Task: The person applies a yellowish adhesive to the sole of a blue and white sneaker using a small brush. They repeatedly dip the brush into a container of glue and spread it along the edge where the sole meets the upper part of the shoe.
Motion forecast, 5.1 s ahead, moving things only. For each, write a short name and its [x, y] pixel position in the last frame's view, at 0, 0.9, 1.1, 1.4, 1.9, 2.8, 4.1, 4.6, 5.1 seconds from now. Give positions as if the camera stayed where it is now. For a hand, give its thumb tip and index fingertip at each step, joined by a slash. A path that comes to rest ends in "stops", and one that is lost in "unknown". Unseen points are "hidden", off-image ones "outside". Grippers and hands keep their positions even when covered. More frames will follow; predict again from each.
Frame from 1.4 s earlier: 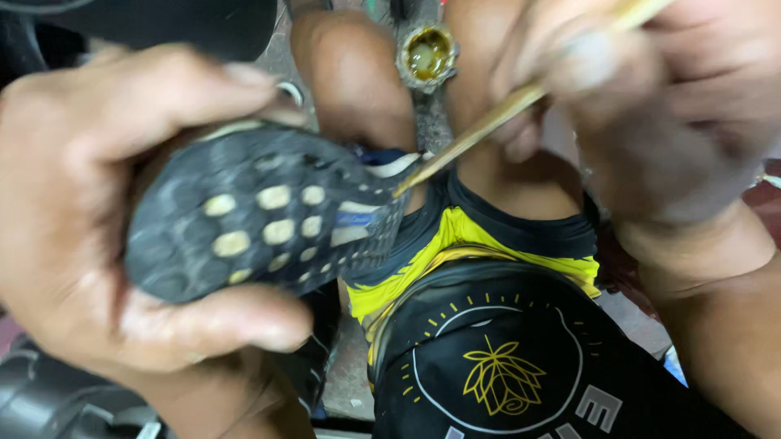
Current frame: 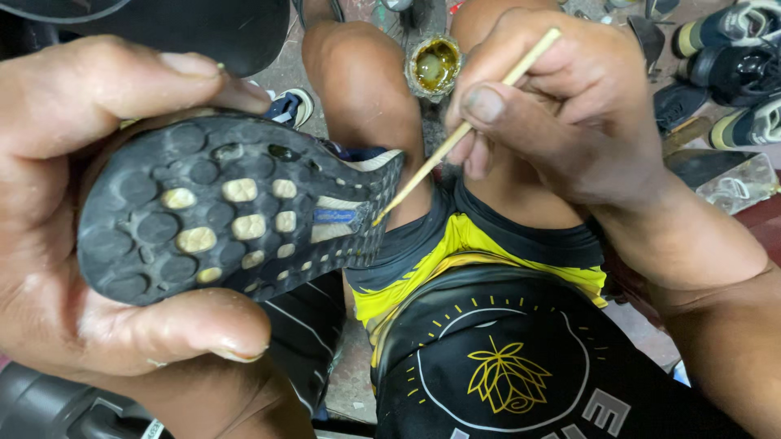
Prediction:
blue and white sneaker with dark studded sole: [238, 205] [219, 213] [218, 208] [209, 202] [230, 200] [234, 203] [229, 197] [229, 196] [238, 198]
thin wooden glue applicator stick: [466, 127] [407, 126] [405, 129] [395, 125] [405, 130] [383, 143] [374, 140] [382, 136] [389, 125]
left hand: [263, 355]/[167, 66] [264, 370]/[204, 90] [287, 356]/[215, 99] [302, 325]/[204, 101] [288, 306]/[206, 108] [290, 303]/[211, 110] [281, 313]/[211, 108] [280, 318]/[209, 102] [283, 318]/[213, 99]
right hand: [477, 93]/[472, 109] [408, 96]/[407, 111] [393, 111]/[396, 126] [380, 120]/[392, 128] [389, 114]/[397, 126] [354, 148]/[375, 163] [363, 108]/[368, 141] [377, 104]/[378, 136] [364, 132]/[380, 147]

